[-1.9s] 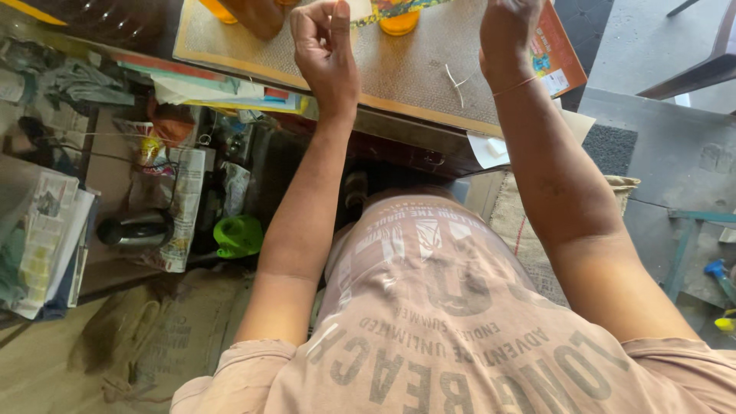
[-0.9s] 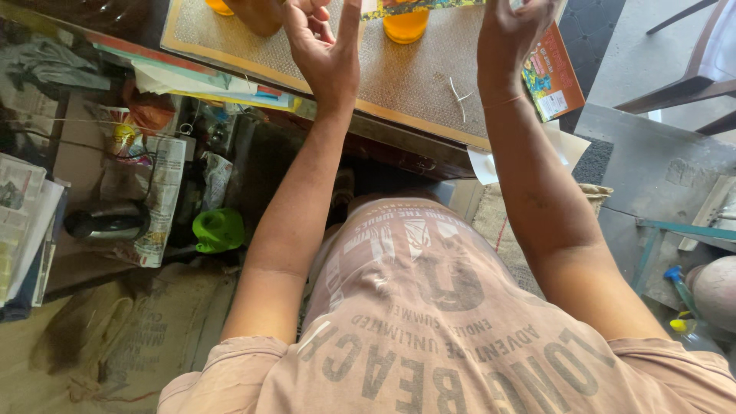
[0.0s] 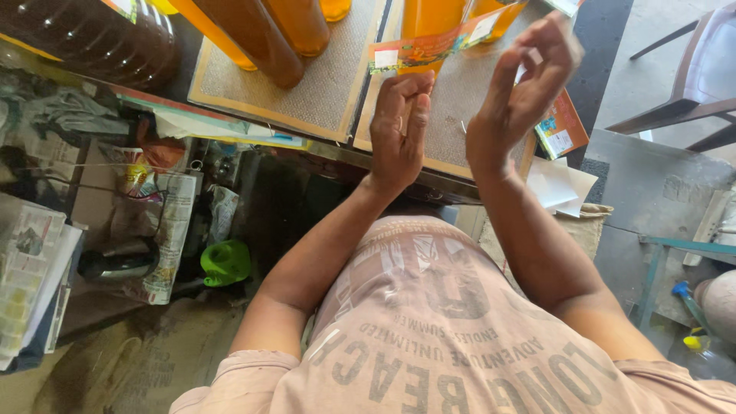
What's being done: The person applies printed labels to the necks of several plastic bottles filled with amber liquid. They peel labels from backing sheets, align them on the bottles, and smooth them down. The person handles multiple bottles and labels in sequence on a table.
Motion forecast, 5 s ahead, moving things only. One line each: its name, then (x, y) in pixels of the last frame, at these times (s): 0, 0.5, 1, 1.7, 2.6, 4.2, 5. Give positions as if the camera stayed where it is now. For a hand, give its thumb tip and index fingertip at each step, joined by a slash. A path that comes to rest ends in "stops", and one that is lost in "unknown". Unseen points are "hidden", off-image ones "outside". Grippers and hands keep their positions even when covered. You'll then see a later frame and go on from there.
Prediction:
white-capped bottle of amber liquid: (430, 34) (458, 28) (466, 33) (470, 56) outside hidden hidden
white-capped bottle of darker amber liquid: (253, 40) (253, 40) (253, 40) (253, 40) (253, 40) hidden (393, 88)
orange printed label: (431, 48) (452, 60) (455, 74) (456, 91) (472, 19) hidden hidden
left hand: (424, 99)/(423, 77) (455, 85)/(426, 39) (473, 83)/(437, 39) (465, 97)/(442, 58) (492, 56)/(468, 14) (344, 171)/(348, 170) (464, 191)/(462, 186)
right hand: (493, 57)/(534, 32) (478, 78)/(488, 41) (485, 93)/(503, 41) (441, 89)/(478, 27) (515, 152)/(519, 138) unknown

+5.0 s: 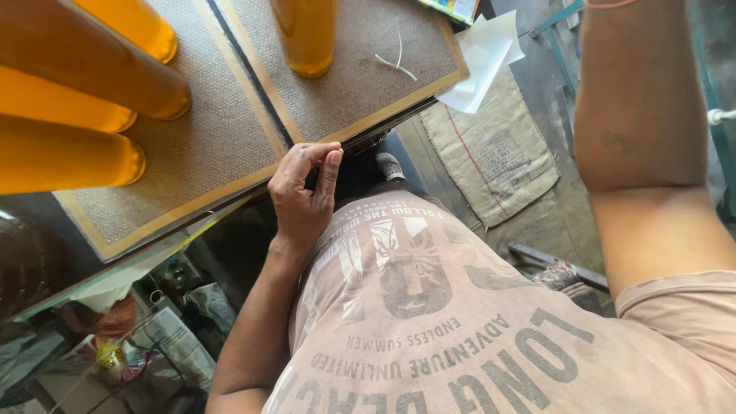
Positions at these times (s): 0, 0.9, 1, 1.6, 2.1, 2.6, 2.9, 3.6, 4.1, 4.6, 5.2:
orange printed label: (451, 8) (358, 31) (356, 34) (258, 196) (293, 251) (302, 241) (303, 246) (292, 254) (299, 224) (307, 224) (272, 229)
white backing sheet: hidden hidden hidden (301, 130) (338, 184) (347, 178) (348, 184) (335, 188) (336, 171) (342, 174) (303, 193)
small white piece of backing paper: hidden hidden hidden hidden hidden hidden hidden hidden hidden (344, 148) (426, 102)
left hand: (339, 147)/(334, 144) (327, 176)/(322, 177) (323, 178)/(319, 179) (320, 178)/(314, 150) (337, 210)/(332, 179) (330, 218)/(325, 196) (309, 211)/(321, 195) (337, 164)/(335, 134) (327, 148)/(315, 145) (330, 163)/(323, 151) (292, 176)/(269, 153)

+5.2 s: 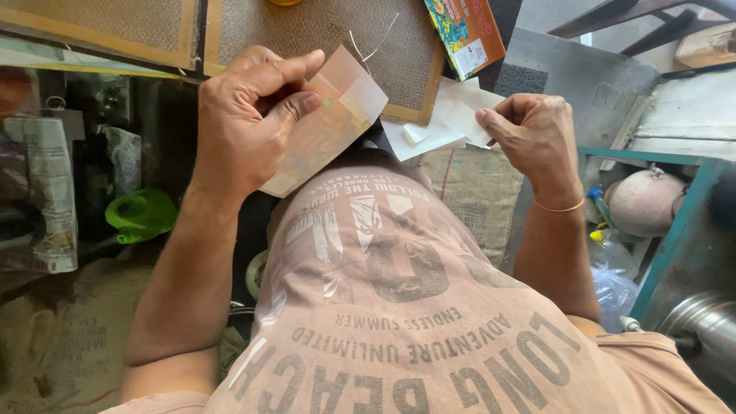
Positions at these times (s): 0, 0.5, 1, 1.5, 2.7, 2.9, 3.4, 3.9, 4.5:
orange printed label: (324, 121) (334, 117) (345, 133) (348, 150) (530, 122) (548, 117) (560, 109) (550, 110) (480, 142)
white backing sheet: (324, 121) (333, 118) (322, 144) (319, 166) (174, 174) (281, 155) (304, 146) (316, 128) (262, 115)
small white piece of backing paper: (474, 115) (458, 107) hidden hidden (426, 100) (426, 100) (426, 100) (426, 100) hidden
left hand: (323, 97)/(318, 57) (330, 91)/(300, 84) (354, 104)/(334, 69) (366, 112)/(361, 71) (150, 81)/(134, 83) (271, 120)/(266, 96) (295, 124)/(284, 106) (302, 94)/(276, 93) (373, 122)/(394, 118)
right hand: (483, 107)/(487, 115) (454, 104)/(466, 111) (429, 106)/(433, 97) (418, 96)/(416, 112) (609, 105)/(604, 123) (588, 108)/(598, 114) (580, 122)/(593, 108) (569, 114)/(576, 100) (547, 116)/(551, 124)

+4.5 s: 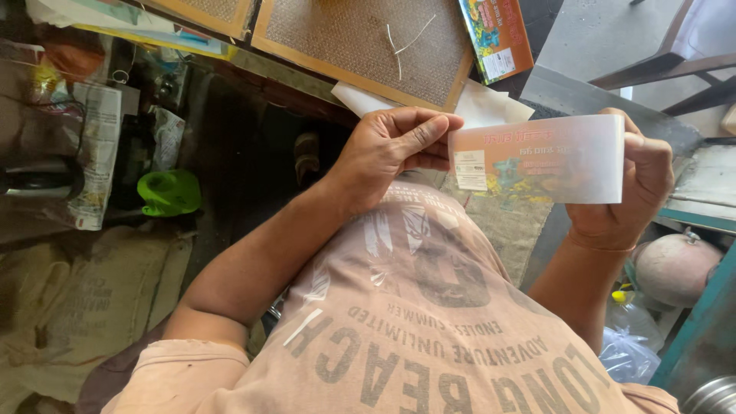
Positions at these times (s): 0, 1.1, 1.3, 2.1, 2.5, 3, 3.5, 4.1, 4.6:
orange printed label: (536, 159) (520, 159) (520, 161) (497, 166) (497, 171) (497, 174) (503, 170) (549, 131) (675, 179)
left hand: (437, 125)/(456, 124) (429, 124)/(442, 104) (429, 126)/(439, 111) (453, 129)/(459, 114) (461, 137)/(460, 110) (478, 141)/(491, 113) (481, 137)/(501, 123) (465, 107)/(466, 100) outside
right hand: (605, 144)/(608, 152) (617, 151)/(600, 166) (616, 152)/(600, 164) (545, 161)/(520, 155) (533, 161)/(506, 158) (515, 164)/(488, 164) (526, 163)/(498, 163) (616, 163)/(604, 160) outside/(734, 179)

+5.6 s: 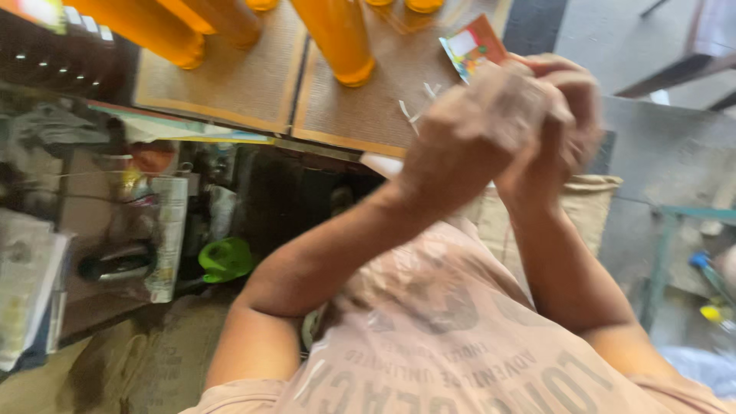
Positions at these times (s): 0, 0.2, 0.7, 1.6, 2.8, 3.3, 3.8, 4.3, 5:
white-capped bottle of darker amber liquid: (336, 37) (336, 37) (336, 37) (336, 37) (336, 37) (336, 37) (336, 37) (336, 37) (409, 22)
orange printed label: (523, 63) (533, 161) (546, 147) (590, 125) (414, 111) (378, 92) (396, 80) (380, 62) (384, 79)
left hand: (529, 108)/(539, 88) (412, 112)/(412, 108) (466, 154)/(470, 130) (496, 141)/(492, 133) (357, 120)/(350, 121) (345, 86)/(342, 86) (351, 83)/(332, 68) (380, 126)/(376, 93) (405, 89)/(358, 33)
right hand: (546, 82)/(538, 86) (666, 75)/(676, 80) (609, 169)/(602, 171) (611, 176)/(618, 168) (491, 87)/(520, 73) unknown

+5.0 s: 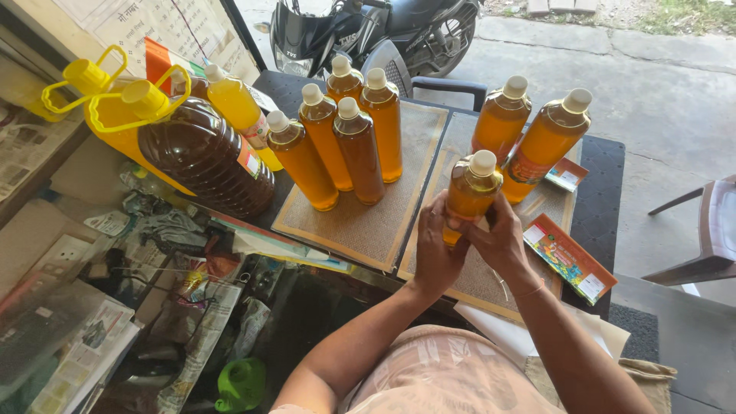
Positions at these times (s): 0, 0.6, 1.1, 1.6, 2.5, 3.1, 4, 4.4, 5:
white-capped bottle of darker amber liquid: (471, 193) (482, 191) (523, 175) (493, 206) stops
white-capped bottle of amber liquid: (301, 163) (301, 163) (301, 163) (342, 163) (426, 185) (404, 211) stops
orange printed label: (462, 219) (468, 216) (500, 198) (515, 197) (515, 197) (515, 197) (515, 197) hidden hidden
orange printed label: (569, 259) (569, 259) (569, 259) (569, 259) (583, 242) (558, 235) (486, 255) (482, 273) (483, 282)
left hand: (468, 229)/(445, 194) (471, 233)/(451, 199) (505, 233)/(475, 188) (375, 152)/(324, 123) (448, 198)/(401, 175) (389, 234)/(361, 218) (472, 260)/(489, 272) (481, 291)/(487, 287) (480, 307)/(485, 296)
right hand: (455, 222)/(473, 193) (468, 237)/(476, 216) (540, 253)/(543, 252) (603, 247)/(591, 257) (607, 277)/(614, 269) (566, 264)/(580, 255) (528, 278)/(522, 284) (521, 281)/(538, 265) (530, 294)/(550, 303)

